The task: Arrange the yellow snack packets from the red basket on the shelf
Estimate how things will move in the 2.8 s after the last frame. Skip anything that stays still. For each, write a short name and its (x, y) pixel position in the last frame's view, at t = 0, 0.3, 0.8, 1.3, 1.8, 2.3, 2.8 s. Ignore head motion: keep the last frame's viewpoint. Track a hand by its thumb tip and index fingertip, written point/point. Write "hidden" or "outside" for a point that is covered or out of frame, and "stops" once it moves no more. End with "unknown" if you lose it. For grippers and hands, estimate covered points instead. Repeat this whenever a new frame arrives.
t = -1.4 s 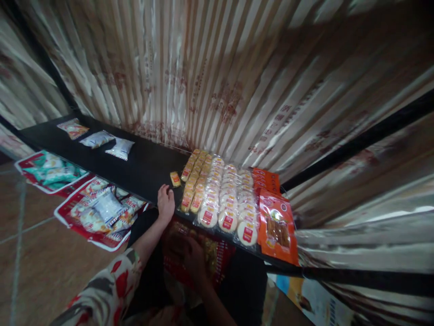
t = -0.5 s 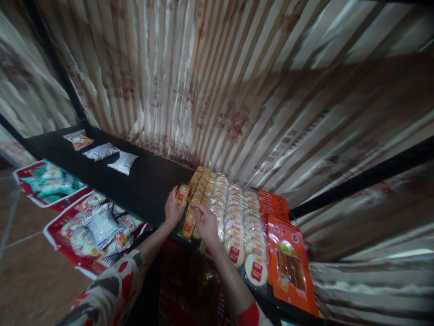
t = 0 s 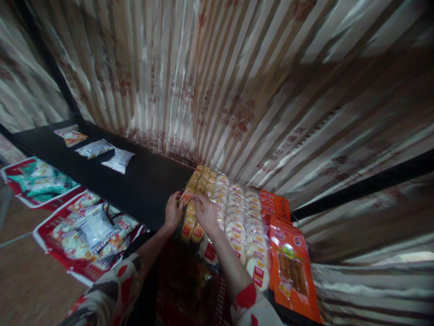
right hand: (198, 200)/(189, 197) (195, 195)/(187, 191) (186, 189)/(186, 182) (186, 191)/(186, 185) (187, 192)/(186, 186) (187, 191)/(187, 186) (195, 194)/(193, 189)

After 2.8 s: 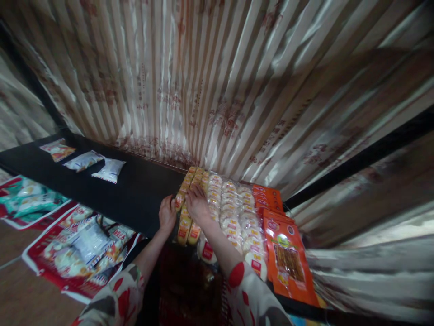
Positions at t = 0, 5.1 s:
left hand: (173, 201)/(174, 196) (177, 295)/(182, 293)

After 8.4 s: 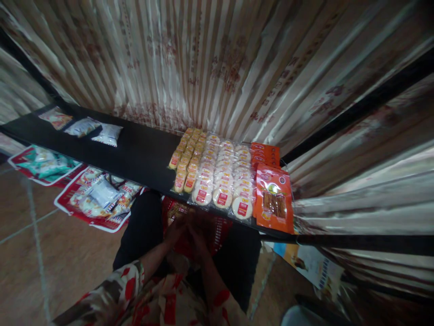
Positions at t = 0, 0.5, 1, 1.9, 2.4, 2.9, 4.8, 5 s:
yellow snack packet with red label: hidden (189, 223) (188, 224) (179, 215) (173, 200) (166, 183) (171, 164) (171, 164)
left hand: (187, 224)/(185, 220) (183, 227)/(185, 225) (182, 231)/(184, 228) (173, 223)/(175, 220) (168, 208)/(168, 205) (162, 190)/(162, 188) (168, 176)/(170, 169) unknown

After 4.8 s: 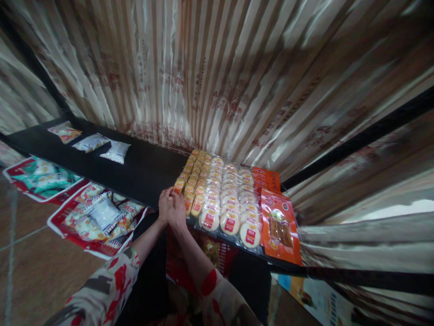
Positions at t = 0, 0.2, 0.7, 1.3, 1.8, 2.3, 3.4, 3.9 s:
right hand: (170, 198)/(166, 190) (170, 198)/(168, 191) (169, 202)/(169, 191) (176, 207)/(175, 195) (189, 198)/(191, 187) (188, 199)/(189, 188) (186, 203)/(189, 192) (175, 226)/(172, 216)

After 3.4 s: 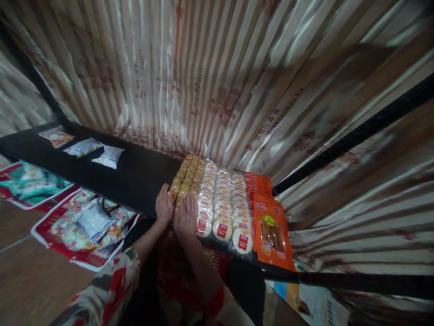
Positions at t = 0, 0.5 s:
left hand: (168, 193)/(169, 186) (165, 221)/(168, 214)
right hand: (178, 208)/(181, 197) (166, 232)/(163, 221)

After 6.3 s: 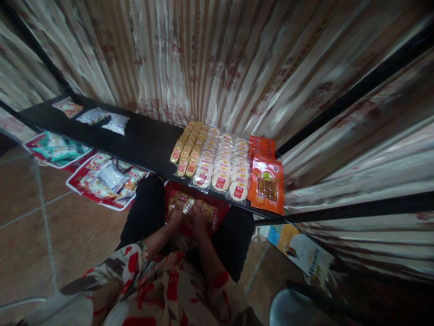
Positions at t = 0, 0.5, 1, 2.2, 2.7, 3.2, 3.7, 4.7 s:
yellow snack packet with red label: (188, 206) (184, 211) (184, 206) (187, 207) (184, 205) (177, 193) (170, 174) hidden
right hand: (194, 207)/(195, 202) (189, 210)/(187, 206) (188, 212)/(186, 208) (189, 212)/(186, 213) (188, 209)/(186, 207) (181, 201)/(181, 197) (174, 187)/(174, 182) unknown

